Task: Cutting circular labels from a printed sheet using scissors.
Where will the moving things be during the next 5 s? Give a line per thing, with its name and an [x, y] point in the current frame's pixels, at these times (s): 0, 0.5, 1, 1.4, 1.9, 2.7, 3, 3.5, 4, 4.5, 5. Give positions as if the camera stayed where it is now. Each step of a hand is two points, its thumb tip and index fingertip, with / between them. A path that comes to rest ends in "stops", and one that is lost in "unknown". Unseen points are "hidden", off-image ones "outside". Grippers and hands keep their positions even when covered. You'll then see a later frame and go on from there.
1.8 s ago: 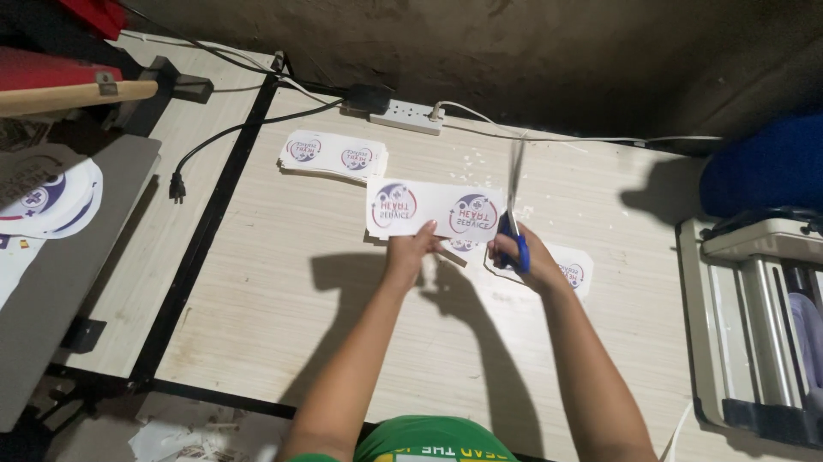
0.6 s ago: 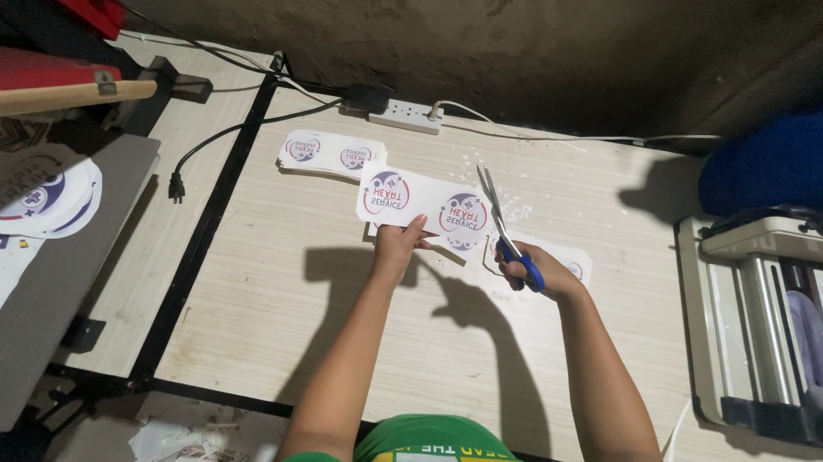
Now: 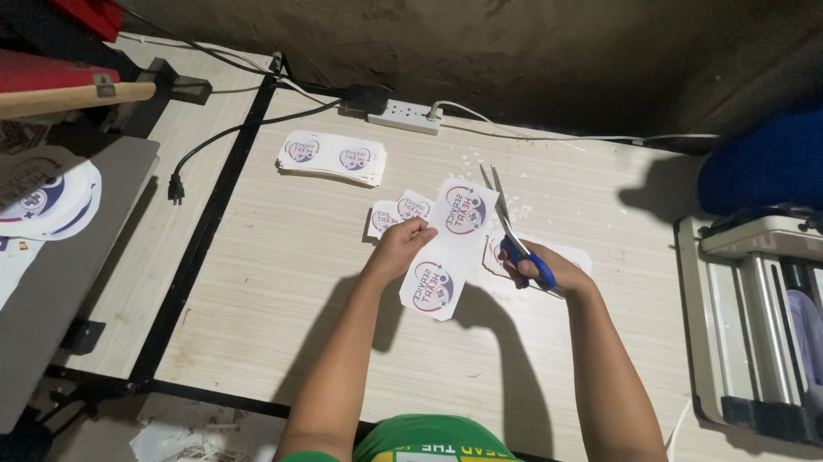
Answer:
blue-handled scissors: [505, 225] [503, 222] [500, 220] [498, 219] [562, 190] [595, 237] [601, 236] [518, 212] [530, 206] [515, 194] [494, 223]
white paper strip with two round logos: [447, 249] [448, 245] [448, 245] [445, 241] [498, 226] [548, 236] [550, 245] stops
white paper strip with two round logos: [422, 209] [422, 209] [422, 209] [422, 209] [422, 209] [422, 209] [422, 209] [437, 192] [471, 198] [437, 212] [414, 194]
left hand: [435, 232]/[427, 245] [435, 229]/[428, 242] [436, 230]/[430, 244] [431, 228]/[428, 239] [468, 239]/[468, 236] [511, 242]/[514, 234] [493, 253]/[499, 224] [472, 209]/[479, 203] [483, 243]/[488, 232] [443, 215]/[448, 223] [422, 204]/[430, 207]
right hand: [522, 265]/[501, 260] [516, 265]/[495, 254] [515, 263]/[494, 254] [496, 250]/[492, 245] [543, 206]/[549, 202] [590, 260]/[597, 256] [592, 257]/[602, 251] [495, 220]/[501, 228] [503, 223]/[511, 215] [490, 222]/[498, 215] [500, 261]/[489, 257]

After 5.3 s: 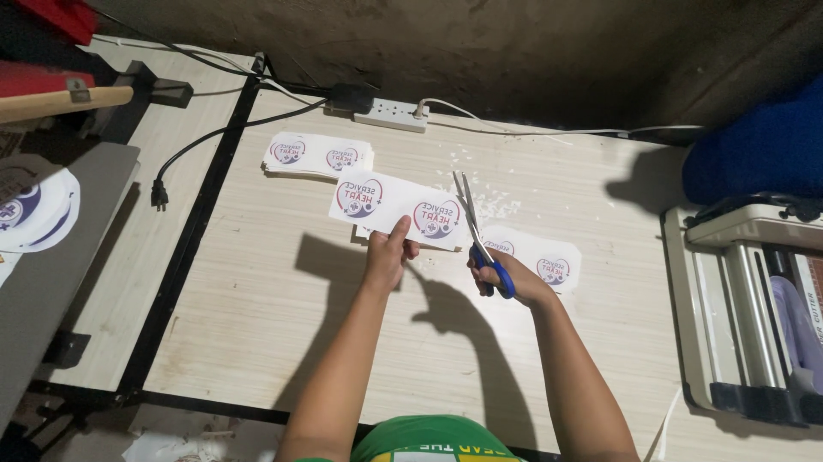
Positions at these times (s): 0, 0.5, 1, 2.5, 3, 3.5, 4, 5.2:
blue-handled scissors: [475, 234] [479, 234] [484, 226] [525, 160] [491, 194] [486, 215] [486, 216] [489, 199]
white paper strip with two round logos: [397, 209] [390, 203] [424, 225] [445, 160] [416, 180] [410, 176] [405, 179] [444, 215]
left hand: [407, 217]/[414, 220] [400, 217]/[401, 213] [417, 229]/[416, 220] [375, 188]/[409, 184] [415, 200]/[418, 198] [407, 197]/[410, 190] [398, 192]/[401, 181] [430, 219]/[429, 195]
right hand: [481, 271]/[473, 267] [481, 271]/[478, 269] [492, 262]/[482, 261] [487, 179]/[493, 180] [467, 219]/[472, 218] [495, 244]/[476, 244] [489, 250]/[487, 252] [503, 231]/[488, 234]

